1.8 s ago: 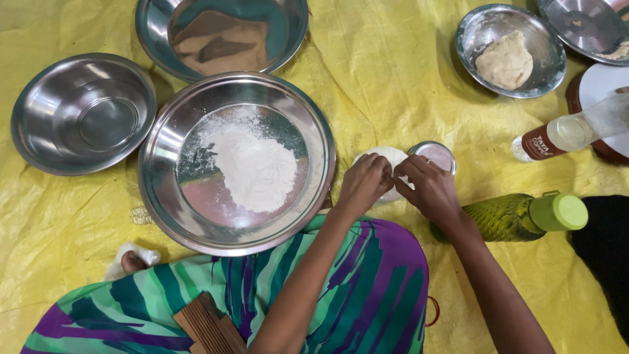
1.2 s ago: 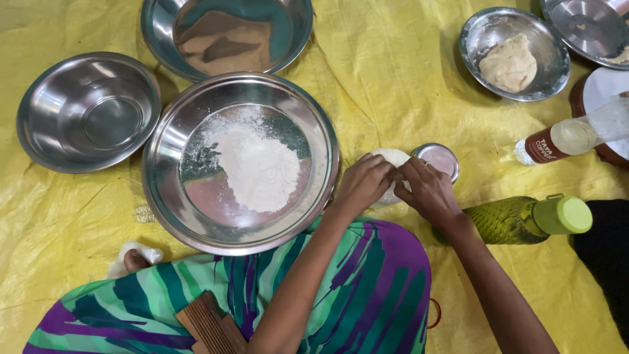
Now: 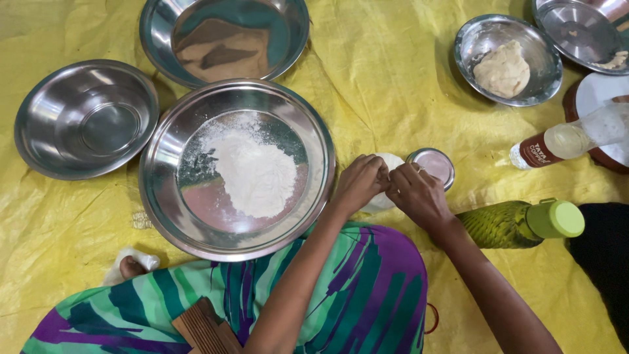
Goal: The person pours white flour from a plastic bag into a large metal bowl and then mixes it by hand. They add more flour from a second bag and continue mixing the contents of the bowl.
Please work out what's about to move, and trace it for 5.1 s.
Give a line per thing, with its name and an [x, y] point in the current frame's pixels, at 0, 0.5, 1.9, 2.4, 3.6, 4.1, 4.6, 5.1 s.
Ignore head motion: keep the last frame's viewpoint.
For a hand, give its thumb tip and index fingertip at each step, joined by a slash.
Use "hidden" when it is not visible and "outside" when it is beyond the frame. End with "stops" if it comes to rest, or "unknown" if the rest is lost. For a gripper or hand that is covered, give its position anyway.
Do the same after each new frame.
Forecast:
left hand: [386, 183]/[379, 177] [386, 178]/[384, 177] [393, 181]/[383, 176] [392, 179]/[383, 176] [383, 164]/[389, 165] [389, 160]/[389, 160] [361, 162]/[373, 151] [346, 188]/[343, 174]
right hand: [392, 183]/[394, 182] [398, 180]/[398, 180] [393, 181]/[395, 181] [396, 184]/[396, 177] [400, 195]/[406, 193] [402, 207]/[407, 202] [403, 205]/[411, 194] [428, 189]/[435, 178]

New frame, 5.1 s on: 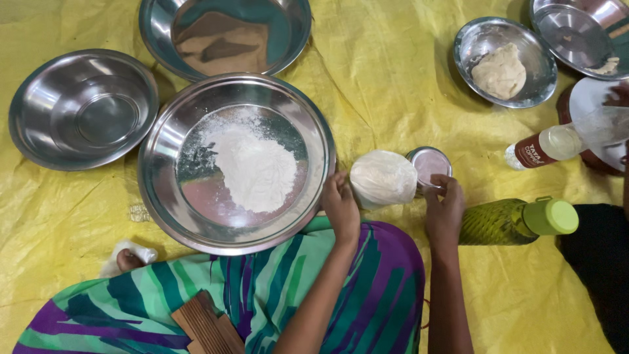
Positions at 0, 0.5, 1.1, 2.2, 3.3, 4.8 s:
clear plastic bag of white flour: [382, 179] [383, 183] [392, 173] [298, 161] [283, 156] [285, 165]
left hand: [347, 184]/[344, 171] [371, 216]/[346, 170] [383, 205]/[361, 160] [279, 190]/[280, 165] [274, 195]/[287, 176] [285, 197]/[293, 178]
right hand: [429, 187]/[435, 176] [386, 221]/[399, 182] [379, 204]/[394, 180] [346, 180]/[334, 160] [257, 79]/[260, 62] [253, 117]/[231, 113]

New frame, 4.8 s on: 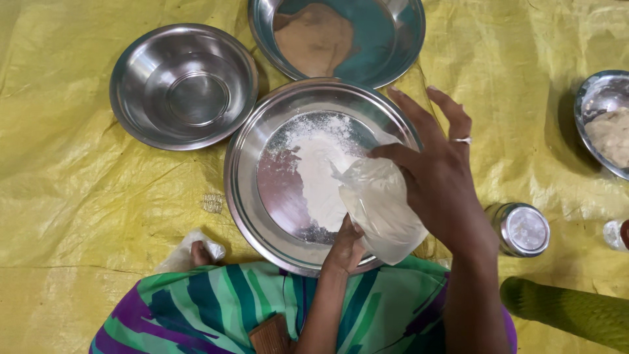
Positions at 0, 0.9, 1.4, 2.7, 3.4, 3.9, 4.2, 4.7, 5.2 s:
clear plastic bag of white flour: [383, 205] [384, 197] [393, 204] [426, 222] [407, 206] [472, 186] [500, 204] [471, 196] [462, 205]
left hand: [362, 229]/[364, 203] [360, 223]/[366, 205] [366, 231]/[372, 203] [393, 256]/[391, 203] [387, 241]/[377, 191] [364, 210]/[359, 174] [360, 205]/[355, 176] [257, 212]/[246, 200] [249, 240]/[225, 223]
right hand: [395, 165]/[374, 157] [393, 128]/[399, 134] [408, 155]/[416, 144] [466, 186]/[487, 138] [422, 186]/[425, 180] [534, 179]/[536, 170] [545, 187]/[548, 184] [497, 187]/[503, 180] [489, 212]/[496, 207]

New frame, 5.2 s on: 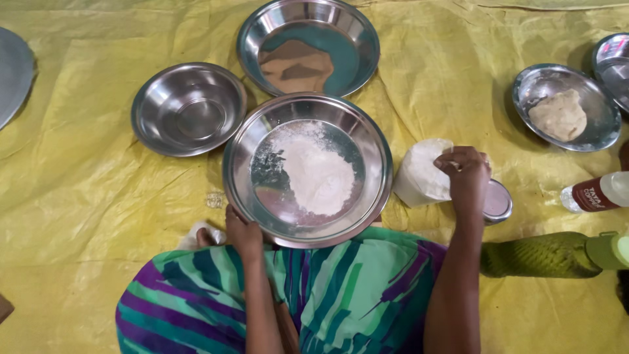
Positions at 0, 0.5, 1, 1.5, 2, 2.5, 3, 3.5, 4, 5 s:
left hand: [250, 217]/[229, 204] [252, 222]/[229, 206] [199, 203]/[181, 186] [241, 203]/[225, 182] [241, 203]/[224, 182] [242, 202]/[227, 183] [240, 203]/[229, 186] [227, 192]/[218, 174] [436, 178]/[431, 151] [432, 192]/[431, 190]
right hand: [435, 165]/[440, 159] [407, 181]/[414, 179] [351, 198]/[363, 174] [329, 190]/[341, 163] [321, 161]/[316, 157] [322, 167]/[316, 164] [318, 176]/[310, 163] [327, 194]/[315, 178] [473, 170]/[451, 146] [466, 153]/[468, 150]

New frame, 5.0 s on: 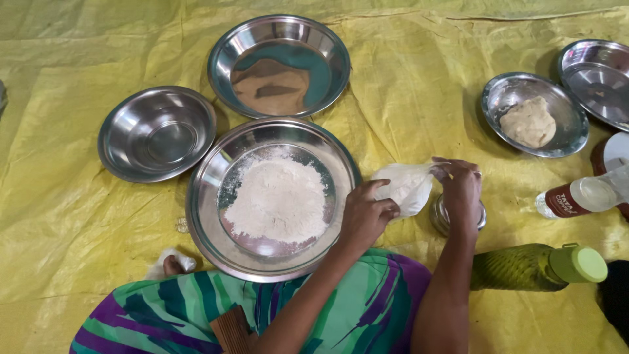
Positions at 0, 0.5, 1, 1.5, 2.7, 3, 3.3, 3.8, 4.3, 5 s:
clear plastic bag of white flour: [401, 189] [406, 197] [354, 235] [341, 244] [339, 244] [338, 242] [334, 234] [338, 249] [333, 234] [331, 232]
left hand: [396, 214]/[396, 212] [371, 189]/[377, 185] [315, 256]/[315, 199] [295, 252]/[318, 242] [299, 242]/[321, 242] [298, 239]/[324, 242] [295, 241]/[317, 238] [304, 243]/[326, 244] [301, 244]/[310, 234] [303, 243]/[314, 238]
right hand: [432, 171]/[434, 168] [443, 168]/[444, 160] [373, 214]/[377, 201] [313, 167]/[310, 175] [307, 171]/[306, 171] [312, 169]/[309, 168] [310, 163]/[308, 162] [303, 172]/[304, 171] [298, 160]/[296, 157] [304, 161]/[298, 155]

